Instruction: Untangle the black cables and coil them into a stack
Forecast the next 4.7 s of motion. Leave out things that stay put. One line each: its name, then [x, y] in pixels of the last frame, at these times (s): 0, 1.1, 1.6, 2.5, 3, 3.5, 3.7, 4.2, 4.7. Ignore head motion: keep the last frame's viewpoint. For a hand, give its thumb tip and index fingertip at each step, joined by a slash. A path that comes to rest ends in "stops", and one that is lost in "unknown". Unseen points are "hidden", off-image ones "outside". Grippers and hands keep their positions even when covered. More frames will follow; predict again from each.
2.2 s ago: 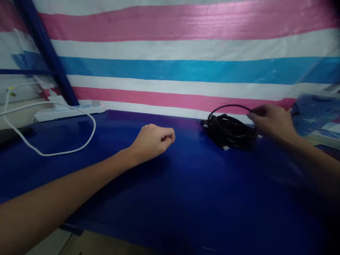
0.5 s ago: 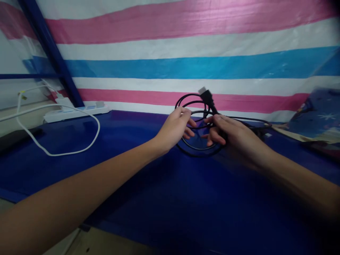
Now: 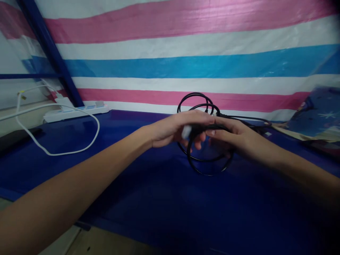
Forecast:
black HDMI cable: [205, 133] [200, 124] [196, 117] [200, 111] [210, 113] [197, 130] [196, 129] [193, 127] [195, 129]
left hand: [213, 117]/[216, 123] [196, 117]/[200, 116] [184, 113]/[184, 109] [190, 115]/[190, 109] [220, 141]/[215, 138] [205, 151]/[193, 149] [199, 144]/[189, 147] [192, 135]/[188, 138] [198, 144]/[193, 136]
right hand: [202, 133]/[197, 132] [214, 110]/[205, 128] [197, 149]/[196, 129] [212, 112]/[198, 121] [213, 118]/[213, 110] [212, 135]/[202, 127] [213, 137]/[200, 129] [206, 134]/[195, 127] [205, 133]/[196, 127]

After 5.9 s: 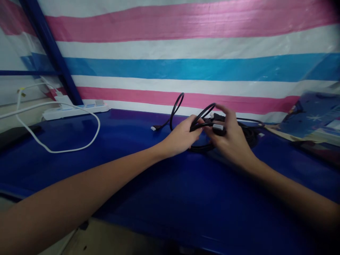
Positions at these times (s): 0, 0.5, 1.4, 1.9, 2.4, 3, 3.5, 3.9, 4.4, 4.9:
black HDMI cable: [202, 125] [202, 127] [229, 109] [215, 117] [215, 125] [213, 126] [213, 123] [232, 113] [203, 132] [204, 135]
left hand: [206, 126]/[203, 126] [203, 128]/[204, 131] [224, 155]/[217, 139] [220, 128]/[219, 129] [215, 126]/[218, 124] [210, 126]/[221, 130] [215, 120]/[212, 113] [242, 187]/[237, 170] [213, 117]/[204, 137] [208, 110]/[203, 135]
right hand: [205, 129]/[214, 104] [207, 127]/[205, 123] [244, 99]/[243, 98] [220, 110]/[224, 110] [215, 123]/[218, 109] [215, 122]/[223, 127] [216, 118]/[224, 118] [228, 109]/[234, 114] [203, 125]/[207, 129] [205, 129]/[204, 134]

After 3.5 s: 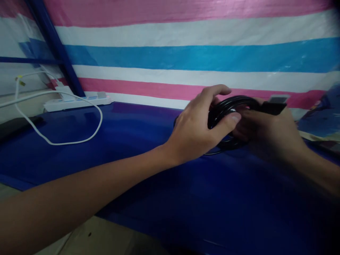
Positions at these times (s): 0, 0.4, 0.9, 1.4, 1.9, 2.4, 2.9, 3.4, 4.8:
black HDMI cable: [229, 117] [251, 107] [215, 128] [217, 130] [216, 131] [219, 129] [217, 128] [214, 129] [222, 139]
left hand: [234, 114]/[230, 105] [262, 193]/[253, 172] [230, 110]/[218, 133] [226, 101]/[215, 131] [222, 102]/[209, 133] [251, 144]/[220, 145] [256, 113]/[215, 129] [253, 107]/[215, 126] [247, 114]/[213, 137]
right hand: [232, 112]/[242, 111] [246, 101]/[255, 107] [215, 120]/[219, 124] [218, 125]/[216, 130] [214, 126]/[215, 130] [219, 131]/[213, 128] [218, 116]/[237, 120] [214, 121]/[217, 125] [227, 128]/[220, 128]

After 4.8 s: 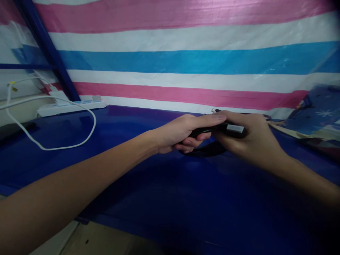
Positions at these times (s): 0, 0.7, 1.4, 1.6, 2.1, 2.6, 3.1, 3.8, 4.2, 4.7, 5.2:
black HDMI cable: [208, 138] [213, 139] [205, 127] [203, 118] [199, 139] [209, 134] [216, 122] [213, 135] [205, 132] [202, 130] [213, 135]
left hand: [229, 115]/[199, 137] [227, 145]/[194, 139] [201, 109]/[177, 118] [197, 103]/[172, 112] [210, 134]/[187, 132] [211, 138]/[201, 141] [226, 139]/[192, 141] [228, 156]/[193, 154] [211, 129]/[200, 131] [201, 123]/[197, 124] [229, 166]/[189, 153]
right hand: [214, 128]/[207, 128] [208, 132]/[212, 132] [207, 117]/[207, 119] [239, 88]/[218, 107] [211, 130]/[216, 146] [206, 140]/[213, 141] [216, 135]/[215, 130] [213, 141]/[215, 144] [209, 135]/[214, 138] [205, 130]/[205, 128] [210, 144]/[211, 146]

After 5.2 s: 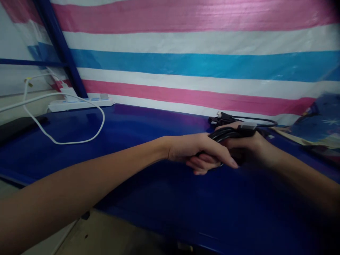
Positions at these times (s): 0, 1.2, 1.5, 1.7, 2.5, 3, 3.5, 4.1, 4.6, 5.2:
black HDMI cable: [224, 138] [135, 116] [141, 114] [145, 117] [142, 113] stops
black HDMI cable: hidden hidden hidden hidden [263, 114] [227, 120] [214, 131] [234, 141] [226, 131] [211, 116]
left hand: [241, 167]/[201, 153] [142, 103]/[144, 110] [150, 103]/[146, 101] [157, 109]/[149, 106] [214, 111]/[210, 113] [202, 117]/[204, 121] [205, 103]/[207, 110] [218, 121]/[209, 116] [208, 113]/[204, 119] [195, 113]/[202, 123]
right hand: [219, 147]/[220, 148] [138, 121]/[136, 112] [192, 138]/[183, 131] [205, 144]/[197, 141] [254, 105]/[251, 110] [202, 150]/[195, 143] [229, 117]/[222, 106] [235, 113]/[230, 109] [246, 101]/[225, 130] [206, 143]/[198, 134]

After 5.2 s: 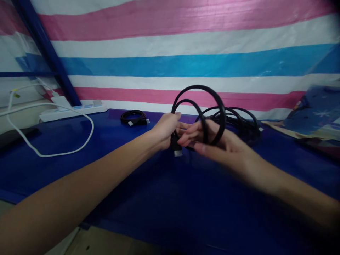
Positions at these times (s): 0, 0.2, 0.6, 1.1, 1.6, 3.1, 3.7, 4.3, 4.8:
black HDMI cable: [199, 117] [190, 120] [201, 123] [211, 110] [212, 116] [207, 123] [209, 127] [212, 124] [214, 128]
left hand: [186, 114]/[194, 124] [186, 115]/[195, 122] [197, 118]/[202, 126] [198, 129]/[202, 129] [198, 118]/[200, 117] [204, 99]/[189, 130] [189, 109]/[188, 122] [218, 126]/[211, 125] [224, 122]/[193, 136]
right hand: [193, 145]/[186, 136] [185, 166]/[174, 149] [189, 151]/[183, 147] [211, 113]/[213, 131] [206, 121]/[212, 116] [210, 118]/[215, 124] [221, 109]/[237, 118] [214, 112]/[225, 124] [211, 122]/[224, 132]

